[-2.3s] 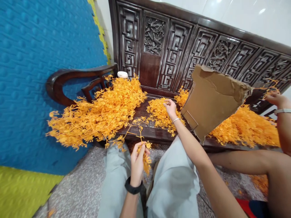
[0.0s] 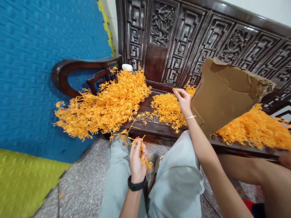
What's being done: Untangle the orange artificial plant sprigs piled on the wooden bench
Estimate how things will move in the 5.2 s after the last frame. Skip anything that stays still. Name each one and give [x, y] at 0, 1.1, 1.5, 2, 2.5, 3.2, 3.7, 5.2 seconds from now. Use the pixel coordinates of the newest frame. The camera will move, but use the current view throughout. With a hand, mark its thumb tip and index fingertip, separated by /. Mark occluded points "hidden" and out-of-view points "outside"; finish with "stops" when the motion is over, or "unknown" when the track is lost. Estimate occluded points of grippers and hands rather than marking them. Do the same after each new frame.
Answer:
orange artificial plant sprig: [145, 157] [153, 152] [150, 148] [149, 147] [150, 152] [148, 144] [147, 149] [143, 153]
left hand: [142, 141]/[143, 141] [135, 138]/[141, 138] [138, 138]/[141, 137] [138, 139]/[140, 139] [139, 139]/[141, 141] [133, 140]/[137, 131] [142, 141]/[141, 138] [135, 138]/[136, 142]
right hand: [173, 93]/[171, 92] [142, 144]/[141, 144] [141, 135]/[142, 135] [140, 133]/[144, 130] [174, 94]/[175, 95] [156, 138]/[152, 134] [146, 140]/[148, 140] [136, 129]/[139, 128]

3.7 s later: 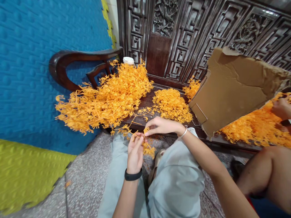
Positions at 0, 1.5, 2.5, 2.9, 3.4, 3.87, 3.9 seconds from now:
orange artificial plant sprig: [147, 145] [143, 149] [139, 146] [140, 155] [147, 147] [143, 146] [143, 146]
left hand: [142, 137]/[140, 134] [135, 134]/[135, 139] [129, 136]/[130, 141] [130, 143]/[131, 151] [139, 137]/[144, 133] [128, 134]/[137, 127] [127, 134]/[137, 127]
right hand: [146, 136]/[148, 136] [136, 125]/[139, 124] [132, 125]/[133, 126] [175, 84]/[176, 85] [180, 108]/[181, 105] [170, 96]/[167, 96] [164, 98]/[162, 98]

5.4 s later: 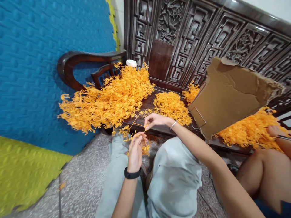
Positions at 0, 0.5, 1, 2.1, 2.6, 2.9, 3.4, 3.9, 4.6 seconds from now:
orange artificial plant sprig: [144, 145] [142, 149] [144, 149] [137, 147] [141, 149] [149, 149] [153, 151] [153, 156] [151, 153]
left hand: [142, 136]/[143, 134] [139, 137]/[137, 145] [139, 137]/[138, 144] [124, 136]/[128, 137] [123, 138]/[126, 129] [131, 139]/[130, 128] [143, 138]/[142, 138] [150, 141]/[148, 142] [142, 137]/[141, 143]
right hand: [146, 130]/[145, 127] [169, 95]/[169, 95] [180, 106]/[181, 101] [172, 94]/[170, 93] [146, 140]/[143, 134] [144, 139]/[141, 137] [145, 131]/[145, 130] [145, 137]/[143, 138] [138, 130]/[140, 130]

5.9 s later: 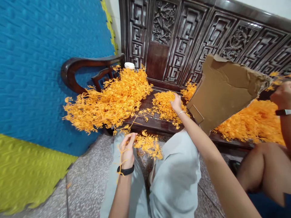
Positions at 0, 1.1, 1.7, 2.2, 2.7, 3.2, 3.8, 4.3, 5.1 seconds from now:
orange artificial plant sprig: [146, 145] [147, 144] [145, 140] [141, 141] [143, 144] [147, 137] [141, 136] [145, 141] [143, 142]
left hand: [135, 134]/[136, 135] [138, 134]/[140, 135] [136, 133]/[138, 134] [132, 133]/[137, 140] [133, 136]/[137, 141] [134, 133]/[144, 130] [124, 134]/[139, 127] [132, 133]/[140, 132] [129, 132]/[138, 131]
right hand: [171, 101]/[172, 95] [142, 135]/[143, 135] [139, 128]/[140, 128] [135, 127]/[136, 127] [166, 94]/[166, 95] [172, 101]/[175, 97] [143, 136]/[143, 131] [135, 134]/[139, 132] [136, 122]/[139, 123]

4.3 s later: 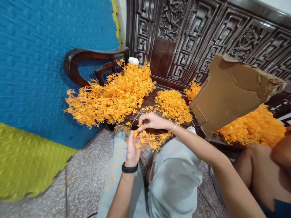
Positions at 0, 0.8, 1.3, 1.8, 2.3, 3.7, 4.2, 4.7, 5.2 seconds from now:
orange artificial plant sprig: [147, 139] [144, 140] [141, 138] [139, 146] [143, 144] [147, 144] [146, 143] [146, 144] [144, 145]
left hand: [134, 130]/[142, 130] [132, 129]/[140, 128] [127, 127]/[138, 128] [122, 132]/[130, 135] [130, 131]/[138, 133] [136, 131]/[145, 132] [135, 131]/[143, 134] [133, 133]/[144, 137] [134, 136]/[142, 138]
right hand: [138, 131]/[142, 129] [138, 119]/[141, 120] [134, 116]/[138, 118] [141, 106]/[145, 104] [173, 99]/[175, 98] [141, 134]/[142, 131] [141, 128]/[141, 127] [138, 128]/[140, 128] [139, 124]/[140, 125]

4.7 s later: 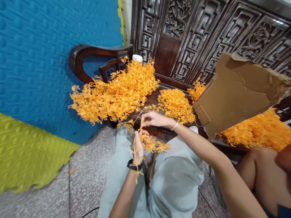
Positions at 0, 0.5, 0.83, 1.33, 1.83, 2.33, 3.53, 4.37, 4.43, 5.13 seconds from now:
orange artificial plant sprig: [149, 143] [147, 143] [148, 143] [146, 147] [149, 143] [147, 139] [148, 141] [144, 139] stops
left hand: [136, 131]/[147, 135] [137, 134]/[145, 136] [138, 133]/[144, 136] [136, 134]/[141, 142] [140, 133]/[147, 134] [138, 130]/[147, 127] [149, 133]/[143, 131] [143, 131]/[139, 129] [143, 131]/[139, 129] [141, 133]/[139, 131]
right hand: [141, 127]/[143, 126] [143, 123]/[144, 123] [143, 118]/[143, 119] [157, 99]/[153, 97] [178, 99]/[177, 98] [170, 100]/[170, 99] [144, 127]/[146, 127] [142, 121]/[143, 121] [141, 121]/[143, 121] [179, 96]/[179, 94]

